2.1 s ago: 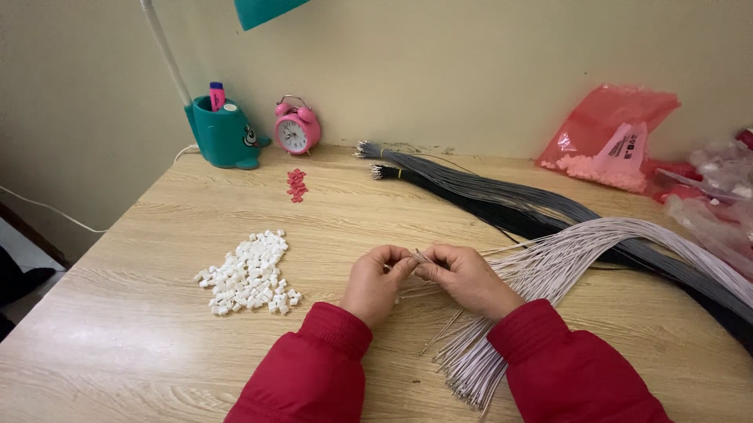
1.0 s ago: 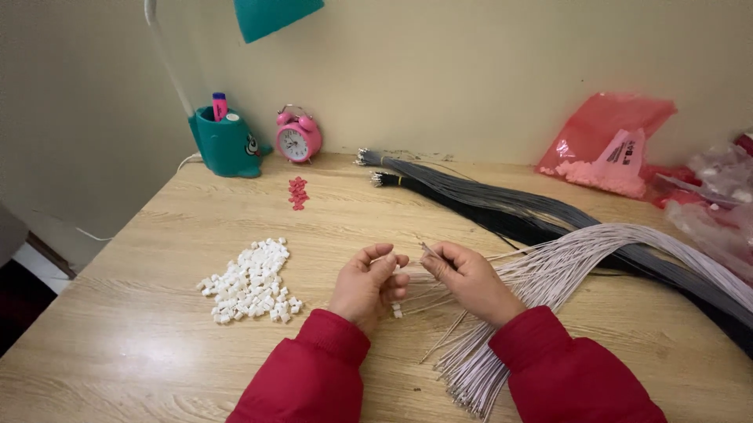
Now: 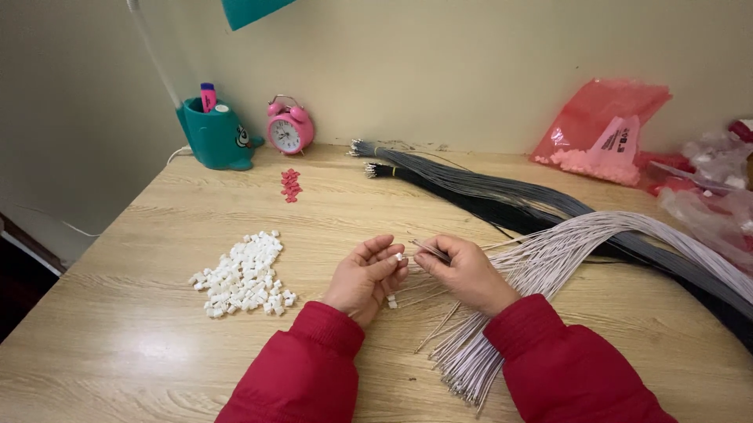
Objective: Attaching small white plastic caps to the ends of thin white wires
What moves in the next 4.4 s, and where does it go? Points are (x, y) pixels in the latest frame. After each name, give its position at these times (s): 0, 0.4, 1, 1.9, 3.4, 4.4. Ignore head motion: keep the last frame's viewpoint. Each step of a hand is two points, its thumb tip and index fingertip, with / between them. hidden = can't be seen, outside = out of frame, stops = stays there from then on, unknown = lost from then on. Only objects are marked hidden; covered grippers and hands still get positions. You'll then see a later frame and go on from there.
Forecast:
left hand: (396, 261)/(390, 240) (397, 261)/(391, 241) (400, 261)/(390, 242) (337, 263)/(342, 239) (321, 259)/(323, 248) (404, 256)/(406, 252)

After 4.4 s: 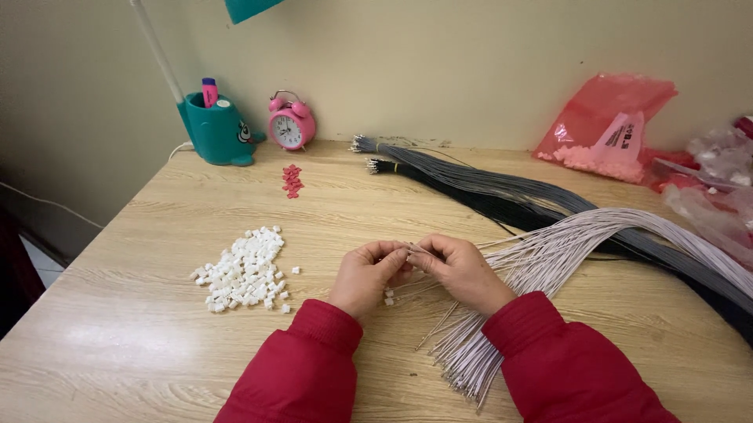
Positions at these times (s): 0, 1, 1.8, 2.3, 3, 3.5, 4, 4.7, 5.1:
left hand: (405, 251)/(407, 247) (402, 250)/(402, 247) (396, 255)/(393, 238) (397, 257)/(392, 240) stops

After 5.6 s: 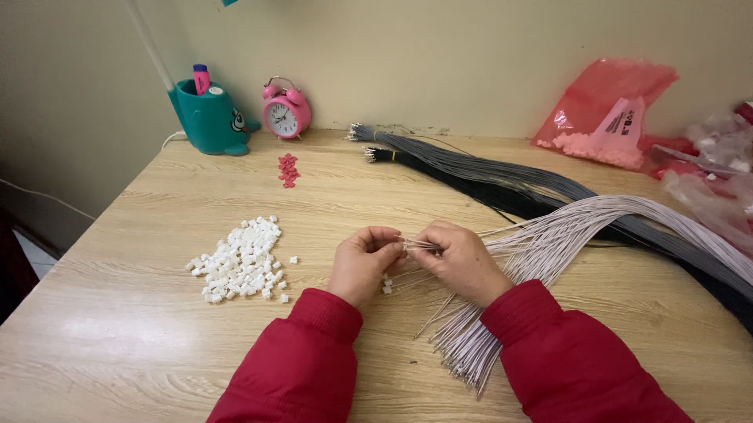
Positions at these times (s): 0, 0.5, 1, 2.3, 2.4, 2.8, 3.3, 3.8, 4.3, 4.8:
small bunch of thin white wires: (424, 246) (414, 252) (411, 267) (435, 231) (436, 232) (433, 232) (429, 239) (429, 238) (425, 241) (421, 233)
small white plastic cap: (294, 260) (294, 260) (294, 260) hidden hidden (395, 236) (400, 241) (403, 241) (405, 242) hidden
left hand: (402, 246)/(397, 235) (384, 243)/(385, 233) (369, 244)/(372, 229) (393, 234)/(387, 225) (395, 236)/(391, 228) (391, 240)/(395, 228) (396, 246)/(400, 234) (398, 245)/(402, 235) (402, 246)/(403, 237) (366, 244)/(365, 220)
right hand: (413, 252)/(413, 251) (411, 261)/(412, 265) (413, 284)/(419, 278) (424, 240)/(422, 241) (422, 239)/(423, 243) (422, 238)/(421, 246) (420, 245)/(420, 250) (418, 247)/(419, 249) (411, 247)/(415, 248) (418, 238)/(413, 237)

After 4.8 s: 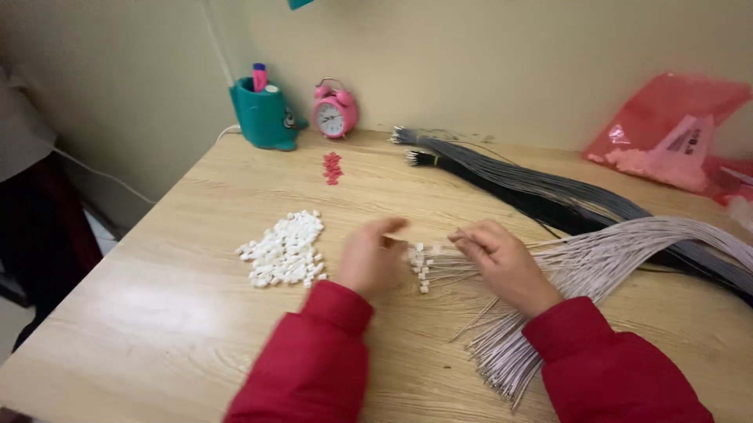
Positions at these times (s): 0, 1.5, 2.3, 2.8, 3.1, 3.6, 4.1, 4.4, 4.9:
left hand: (404, 245)/(405, 222) (446, 256)/(445, 249) (436, 252)/(440, 243) (436, 255)/(436, 243) (432, 250)/(433, 238) stops

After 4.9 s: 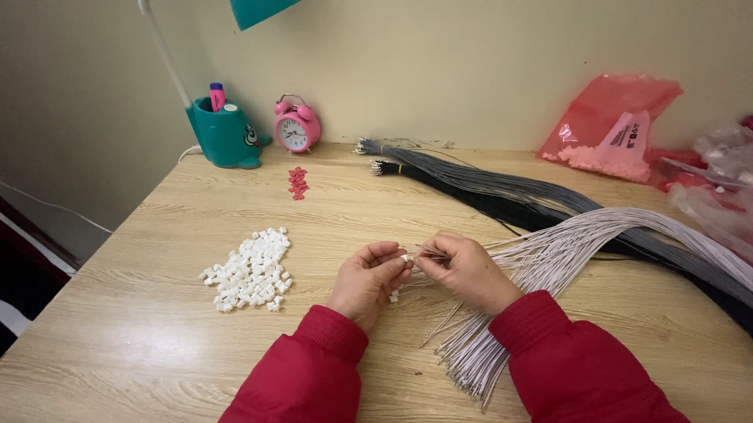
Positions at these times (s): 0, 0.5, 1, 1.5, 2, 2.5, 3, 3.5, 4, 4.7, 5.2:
left hand: (404, 262)/(396, 247) (405, 263)/(397, 247) (407, 264)/(401, 250) (405, 263)/(399, 249) (403, 260)/(397, 245) (289, 360)/(297, 328) (335, 313)/(331, 316) (407, 255)/(405, 253) (392, 252)/(398, 249) stops
right hand: (419, 263)/(419, 260) (419, 263)/(419, 262) (418, 264)/(417, 263) (413, 264)/(415, 265) (418, 260)/(417, 262) (425, 247)/(420, 234) (422, 249)/(422, 251) (417, 251)/(414, 254) (415, 254)/(413, 251) stops

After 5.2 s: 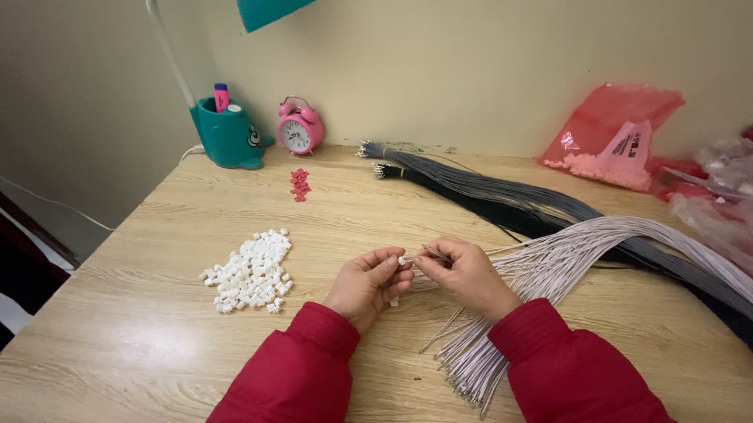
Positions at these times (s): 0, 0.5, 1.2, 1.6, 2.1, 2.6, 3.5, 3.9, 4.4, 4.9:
left hand: (395, 260)/(401, 253) (397, 261)/(401, 254) (397, 261)/(403, 255) (402, 263)/(405, 255) (403, 263)/(407, 257) (294, 224)/(279, 220) (390, 248)/(395, 238) (416, 262)/(416, 258) (405, 261)/(410, 252) (407, 265)/(405, 249)
right hand: (418, 262)/(417, 258) (416, 266)/(417, 262) (415, 267)/(419, 266) (419, 266)/(419, 263) (415, 268)/(415, 266) (426, 245)/(414, 247) (420, 253)/(420, 256) (418, 261)/(417, 263) (419, 254)/(417, 256) (422, 253)/(420, 253)

